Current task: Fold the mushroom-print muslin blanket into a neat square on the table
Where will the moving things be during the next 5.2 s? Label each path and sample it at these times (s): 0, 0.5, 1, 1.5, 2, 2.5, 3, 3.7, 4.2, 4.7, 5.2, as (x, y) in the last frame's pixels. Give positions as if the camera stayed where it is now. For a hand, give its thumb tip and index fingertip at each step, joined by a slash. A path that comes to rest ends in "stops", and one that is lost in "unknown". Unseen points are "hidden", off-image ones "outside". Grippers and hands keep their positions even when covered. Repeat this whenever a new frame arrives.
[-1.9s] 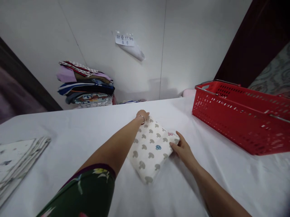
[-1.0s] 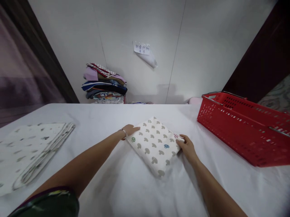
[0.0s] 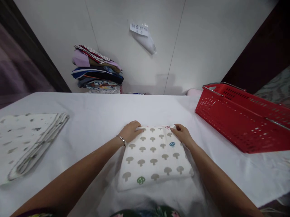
mushroom-print muslin blanket: (155, 156) (155, 154) (155, 155) (155, 152) (152, 151) (148, 160) (148, 159) (150, 159) (154, 155) (152, 156) (150, 156)
left hand: (143, 130)/(142, 129) (142, 125)/(138, 128) (141, 126)/(142, 123) (147, 136)/(146, 127) (120, 152)/(122, 151) (123, 173)/(128, 170) (126, 186)/(130, 175) (125, 171)/(125, 178) (134, 164)/(132, 170) (127, 172)/(123, 179) (124, 163)/(126, 152)
right hand: (171, 129)/(173, 127) (172, 124)/(171, 123) (169, 127)/(169, 119) (160, 138)/(160, 127) (153, 159)/(152, 143) (136, 160)/(138, 140) (130, 153)/(133, 140) (134, 152)/(134, 142) (150, 153)/(151, 144) (148, 154)/(149, 145) (179, 146)/(178, 138)

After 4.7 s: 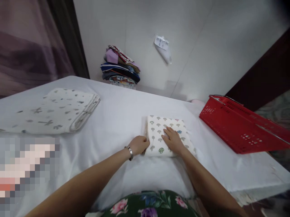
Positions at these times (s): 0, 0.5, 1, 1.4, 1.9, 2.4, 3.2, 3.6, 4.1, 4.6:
left hand: (147, 143)/(145, 147) (151, 133)/(150, 128) (156, 141)/(154, 133) (162, 125)/(157, 117) (160, 126)/(156, 118) (161, 126)/(156, 117) (161, 126)/(157, 118) (159, 118)/(155, 115) (158, 120)/(156, 119) (159, 118)/(156, 118)
right hand: (163, 136)/(162, 130) (187, 134)/(186, 130) (186, 135)/(185, 131) (181, 121)/(183, 120) (184, 123)/(184, 121) (188, 142)/(188, 136) (175, 130)/(175, 124) (177, 124)/(175, 118) (177, 126)/(171, 121) (179, 124)/(176, 121)

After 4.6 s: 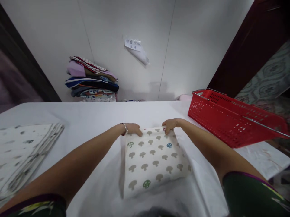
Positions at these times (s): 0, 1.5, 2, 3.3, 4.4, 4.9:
mushroom-print muslin blanket: (154, 157) (137, 138) stops
left hand: (142, 136)/(140, 134) (124, 156)/(126, 149) (124, 152)/(126, 152) (129, 155)/(130, 154) (126, 153)/(130, 152) (120, 154)/(128, 150)
right hand: (167, 135)/(164, 132) (149, 153)/(147, 152) (149, 150)/(147, 151) (149, 150)/(146, 150) (147, 150)/(144, 149) (144, 155)/(143, 149)

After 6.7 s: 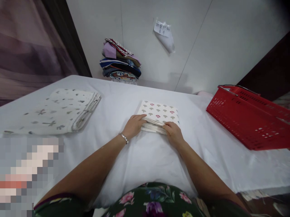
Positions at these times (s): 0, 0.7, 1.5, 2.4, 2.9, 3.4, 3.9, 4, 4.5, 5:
left hand: (139, 124)/(147, 123) (146, 126)/(147, 125) (145, 127)/(147, 127) (141, 124)/(145, 125) (143, 124)/(144, 124) (151, 119)/(149, 112) (155, 111)/(152, 105) (154, 112)/(151, 105) (146, 107)/(140, 103) (144, 101)/(140, 102)
right hand: (167, 129)/(162, 128) (162, 129)/(160, 127) (164, 130)/(161, 123) (177, 132)/(174, 131) (174, 134)/(172, 132) (164, 116)/(166, 111) (157, 116)/(160, 110) (157, 117)/(160, 110) (174, 116)/(178, 112) (172, 109)/(178, 104)

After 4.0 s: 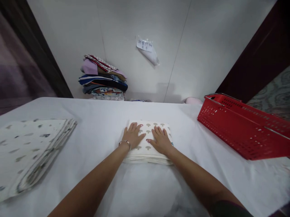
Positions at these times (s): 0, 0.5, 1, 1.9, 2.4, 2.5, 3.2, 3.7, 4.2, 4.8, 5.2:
mushroom-print muslin blanket: (147, 141) (149, 141) (147, 136) (140, 129) (142, 128) (141, 129) (144, 131) stops
left hand: (145, 134)/(141, 125) (134, 129)/(128, 124) (132, 123)/(127, 124) (161, 141)/(162, 136) (163, 140)/(163, 136) (162, 142)/(163, 137) (130, 145)/(132, 136) (119, 141)/(123, 137) (119, 144)/(120, 137) (119, 146)/(117, 138) (120, 145)/(121, 143)
right hand: (148, 141)/(151, 131) (167, 135)/(171, 129) (165, 129)/(170, 121) (165, 138)/(165, 132) (165, 140)/(164, 132) (165, 140)/(165, 131) (162, 138)/(164, 132) (161, 140)/(164, 132) stops

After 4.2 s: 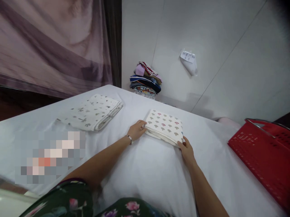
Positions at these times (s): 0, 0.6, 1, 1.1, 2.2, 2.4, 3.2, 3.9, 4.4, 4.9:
mushroom-print muslin blanket: (164, 127) (164, 126) (164, 126) (165, 127) (165, 137) (162, 135) stops
left hand: (146, 128)/(147, 124) (144, 130)/(144, 124) (145, 130)/(146, 129) (144, 130)/(145, 129) (161, 130)/(160, 120) (159, 134)/(158, 126) unknown
right hand: (179, 142)/(182, 137) (179, 141)/(182, 137) (179, 141)/(183, 135) (179, 142)/(180, 136) (176, 136)/(177, 128) (168, 134)/(171, 128) (170, 126)/(173, 122) (182, 129)/(181, 123) (183, 128)/(180, 125) (179, 125)/(180, 120)

